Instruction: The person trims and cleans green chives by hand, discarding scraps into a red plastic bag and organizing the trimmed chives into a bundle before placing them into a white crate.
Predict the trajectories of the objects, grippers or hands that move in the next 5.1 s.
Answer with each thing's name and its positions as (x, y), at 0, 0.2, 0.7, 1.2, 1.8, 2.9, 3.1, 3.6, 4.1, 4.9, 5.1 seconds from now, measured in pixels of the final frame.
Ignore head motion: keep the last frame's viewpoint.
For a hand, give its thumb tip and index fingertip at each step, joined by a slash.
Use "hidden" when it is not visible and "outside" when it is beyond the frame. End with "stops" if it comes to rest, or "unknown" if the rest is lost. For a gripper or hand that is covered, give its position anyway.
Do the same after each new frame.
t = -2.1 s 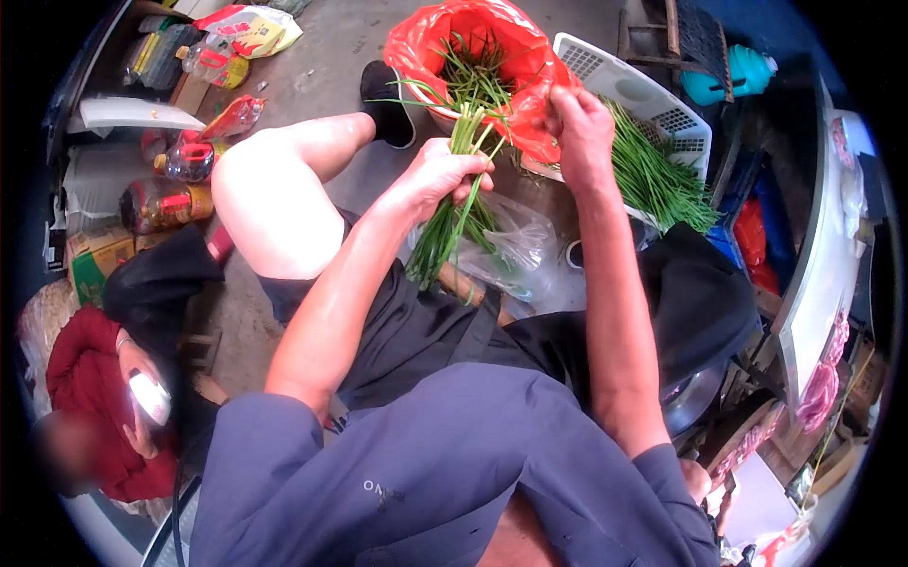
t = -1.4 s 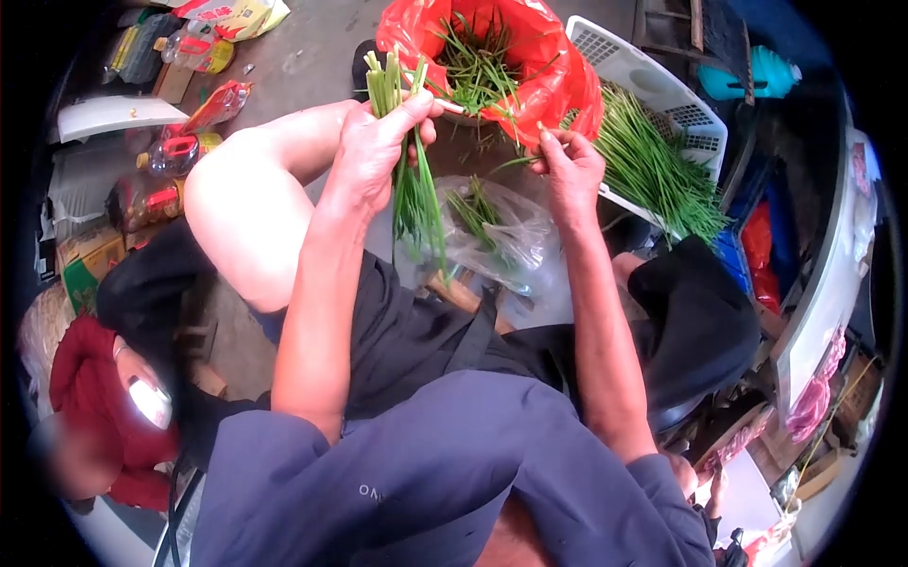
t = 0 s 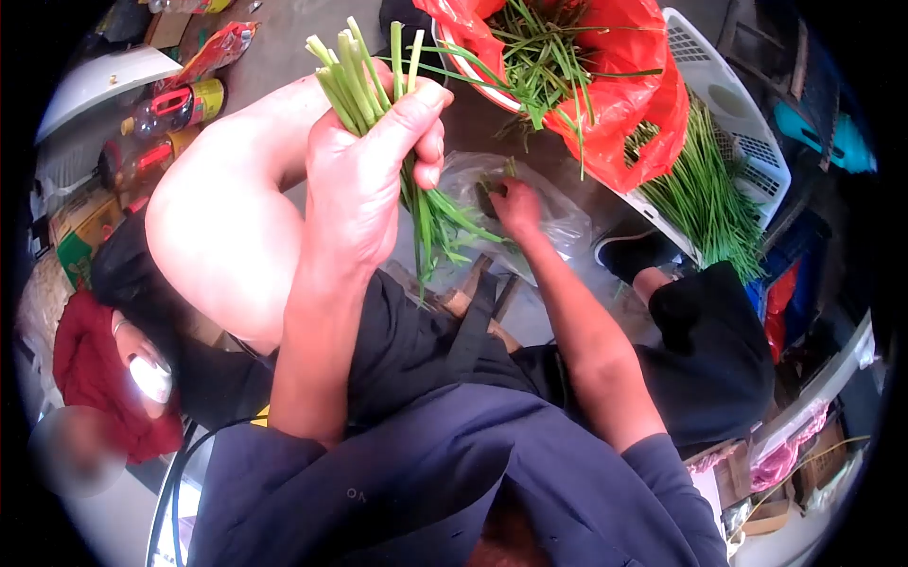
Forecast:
bundle of green chives: (397, 153) (409, 148) (414, 184) (479, 242) (488, 240) (486, 248) (485, 245) (494, 247) (494, 246) (486, 239) (487, 236)
green chive stalk: (508, 177) (506, 179) (501, 200) (560, 241) (552, 230) (543, 237) (543, 233) (551, 239) (524, 241) (515, 237) (515, 228)
left hand: (439, 89)/(442, 97) (450, 91)/(448, 101) (453, 104)/(452, 111) (551, 233)/(546, 224) (548, 221)/(543, 219) (547, 240)/(541, 233) (544, 236)/(538, 230) (552, 237)/(555, 230) (559, 232)/(555, 229) (552, 215)/(549, 212) (548, 218)/(544, 214)
right hand: (493, 193)/(500, 189) (493, 194)/(500, 192) (497, 186)/(502, 193) (589, 210)/(574, 220) (593, 201)/(572, 199) (571, 195)/(563, 207) (594, 187)/(575, 203) (580, 193)/(561, 205) (580, 186)/(557, 209) (557, 189)/(548, 199) (575, 183)/(574, 190)

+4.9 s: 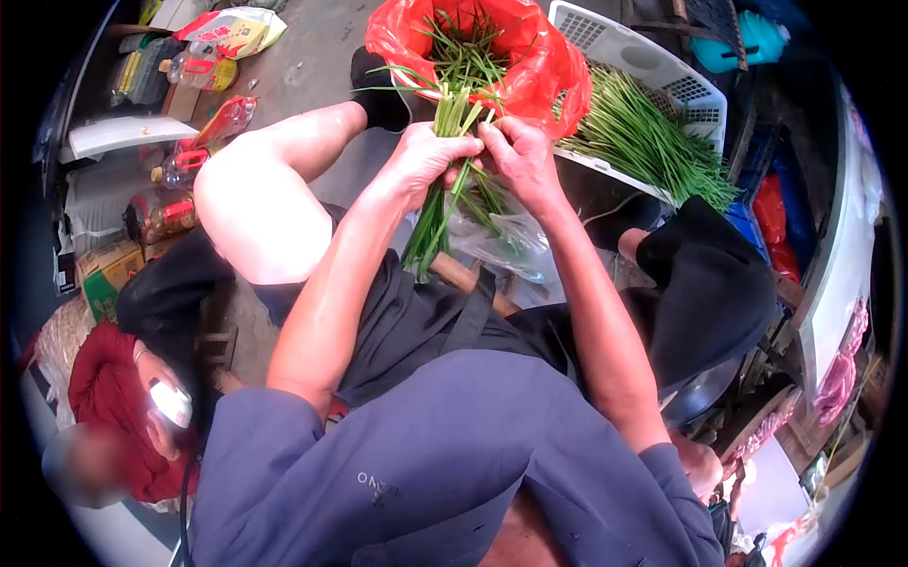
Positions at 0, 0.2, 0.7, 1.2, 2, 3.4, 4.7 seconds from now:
bundle of green chives: (440, 174) (440, 173) (439, 173) (404, 145) (333, 105) (427, 162) (431, 165)
green chive stalk: hidden hidden hidden hidden (478, 180) (497, 187) (477, 189)
left hand: (480, 141)/(480, 144) (479, 145)/(477, 146) (478, 142)/(479, 147) (424, 99)/(430, 106) (354, 66)/(353, 70) (464, 127)/(457, 133) (484, 158)/(476, 149)
right hand: (482, 128)/(483, 144) (498, 125)/(504, 136) (485, 123)/(481, 134) (508, 177)/(507, 174) (459, 200)/(465, 193) (501, 146)/(500, 156) (481, 148)/(478, 159)

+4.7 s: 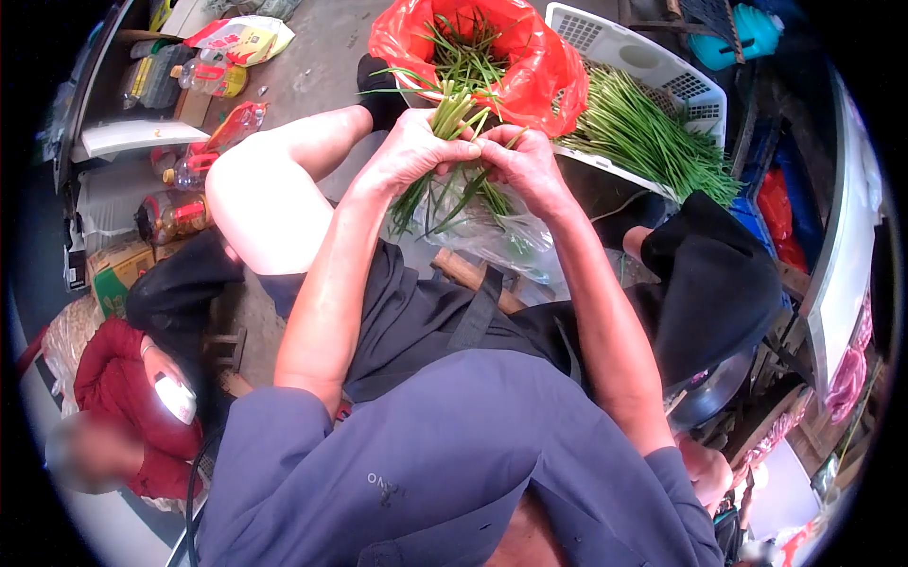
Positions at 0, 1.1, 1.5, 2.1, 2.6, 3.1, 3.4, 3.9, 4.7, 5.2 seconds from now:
bundle of green chives: (430, 159) (427, 157) (431, 161) (431, 161) (432, 162) (430, 158) (416, 149) (452, 151) (426, 151) (426, 149)
green chive stalk: (475, 181) (476, 181) (476, 180) (475, 177) (474, 175) (487, 166) (489, 161) (461, 194) (482, 157) (477, 158)
left hand: (480, 150)/(474, 142) (469, 145)/(468, 142) (474, 146)/(474, 146) (471, 143)/(471, 143) (474, 146)/(474, 147) (472, 141)/(471, 144) (457, 116)/(452, 119) (495, 146)/(489, 147) (461, 111)/(465, 116) (460, 112)/(463, 115)
right hand: (478, 141)/(476, 153) (476, 135)/(477, 142) (483, 131)/(475, 142) (479, 131)/(473, 137) (480, 135)/(475, 142) (507, 127)/(501, 129) (518, 124)/(514, 122) (467, 168)/(464, 156) (494, 125)/(503, 143) (469, 153)/(470, 167)

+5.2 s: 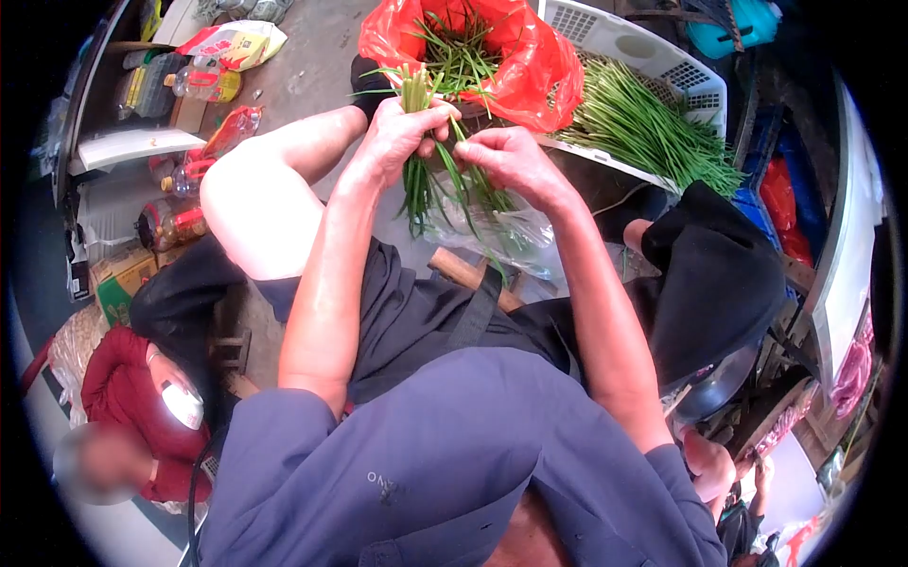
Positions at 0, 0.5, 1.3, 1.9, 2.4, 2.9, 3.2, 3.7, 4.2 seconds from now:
bundle of green chives: (417, 149) (424, 151) (401, 139) (395, 112) (387, 123) (431, 172) (447, 181) (447, 170) (388, 146)
green chive stalk: (470, 156) (465, 154) (431, 144) (418, 109) hidden hidden hidden hidden hidden
green chive stalk: hidden hidden hidden (480, 166) (491, 172) (489, 183) (484, 187) (491, 173) (418, 126)
left hand: (450, 110)/(454, 113) (458, 120)/(458, 123) (423, 109)/(428, 111) (422, 96)/(426, 103) (418, 90)/(413, 99) (475, 157)/(476, 156) (489, 162)/(489, 158) (483, 147)/(483, 145) (407, 106)/(401, 107)
right hand: (461, 151)/(463, 166) (460, 139)/(462, 153) (494, 176)/(496, 182) (477, 173)/(486, 173) (486, 154)/(487, 159) (507, 126)/(507, 130) (505, 130)/(501, 131) (515, 118)/(508, 118) outside

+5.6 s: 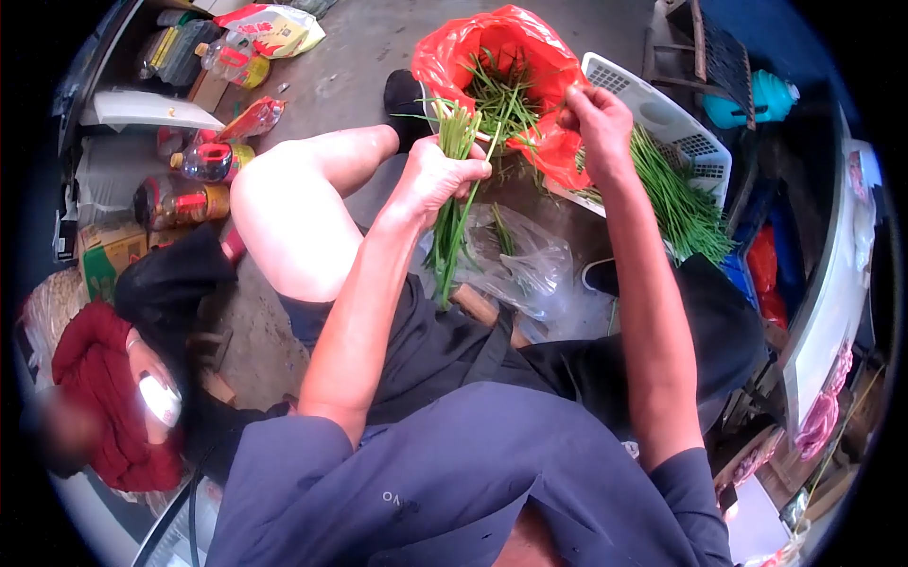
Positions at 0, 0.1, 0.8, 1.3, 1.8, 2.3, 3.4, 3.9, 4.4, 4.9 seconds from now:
bundle of green chives: (453, 191) (451, 191) (461, 189) (461, 185) (460, 183) (459, 184) (444, 153) (446, 147) (446, 161) (475, 205)
green chive stalk: (477, 184) (475, 184) (482, 190) (479, 192) (477, 193) (476, 194) (461, 166) (463, 127) hidden hidden
green chive stalk: hidden hidden hidden hidden hidden hidden hidden (500, 220) (505, 228) (526, 215)
left hand: (492, 168)/(483, 162) (490, 164)/(484, 160) (495, 167)/(491, 162) (495, 164)/(498, 160) (492, 162)/(491, 154) (494, 163)/(495, 152) (461, 118)/(465, 118) (469, 122)/(467, 125) (471, 128)/(469, 130) (521, 188)/(515, 188)
right hand: (568, 89)/(565, 93) (565, 69)/(561, 70) (501, 146)/(495, 153) (508, 145)/(501, 155) (526, 129)/(517, 138) (529, 133)/(520, 147) (513, 223)/(513, 229) (503, 229)/(507, 225) (509, 218)/(508, 221) (543, 180)/(533, 177)

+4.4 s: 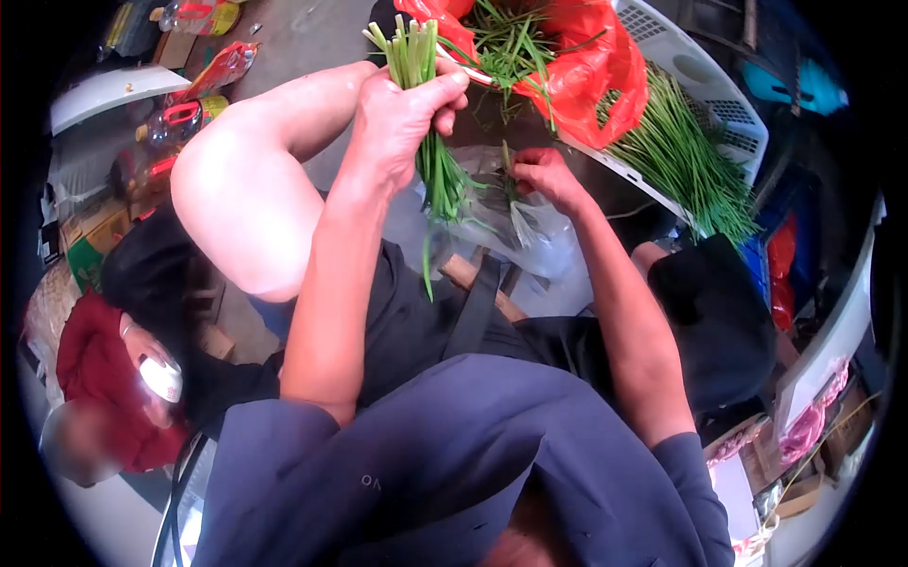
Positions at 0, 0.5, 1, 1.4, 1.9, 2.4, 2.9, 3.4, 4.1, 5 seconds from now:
bundle of green chives: (428, 120) (467, 177) (472, 179) (466, 171) (468, 174) (454, 150) (437, 154) (454, 159) stops
green chive stalk: (508, 181) (532, 187) (528, 178) (518, 169) (510, 167) (515, 130) (475, 120) (494, 127) (501, 131) (500, 136)
left hand: (463, 77)/(461, 78) (527, 159)/(520, 156) (529, 159)/(522, 154) (520, 152)/(516, 145) (524, 154)/(519, 149) (498, 146)/(497, 141) (477, 115)/(480, 103) (497, 120)/(497, 109) (510, 131)/(508, 129) (509, 137)/(506, 137)
right hand: (513, 170)/(512, 172) (558, 148)/(545, 140) (569, 141)/(558, 142) (553, 145)/(544, 144) (535, 147)/(528, 150) (571, 147)/(569, 155) (670, 19)/(658, 21) (536, 90)/(524, 93) (527, 106)/(517, 113) (524, 114)/(512, 119)

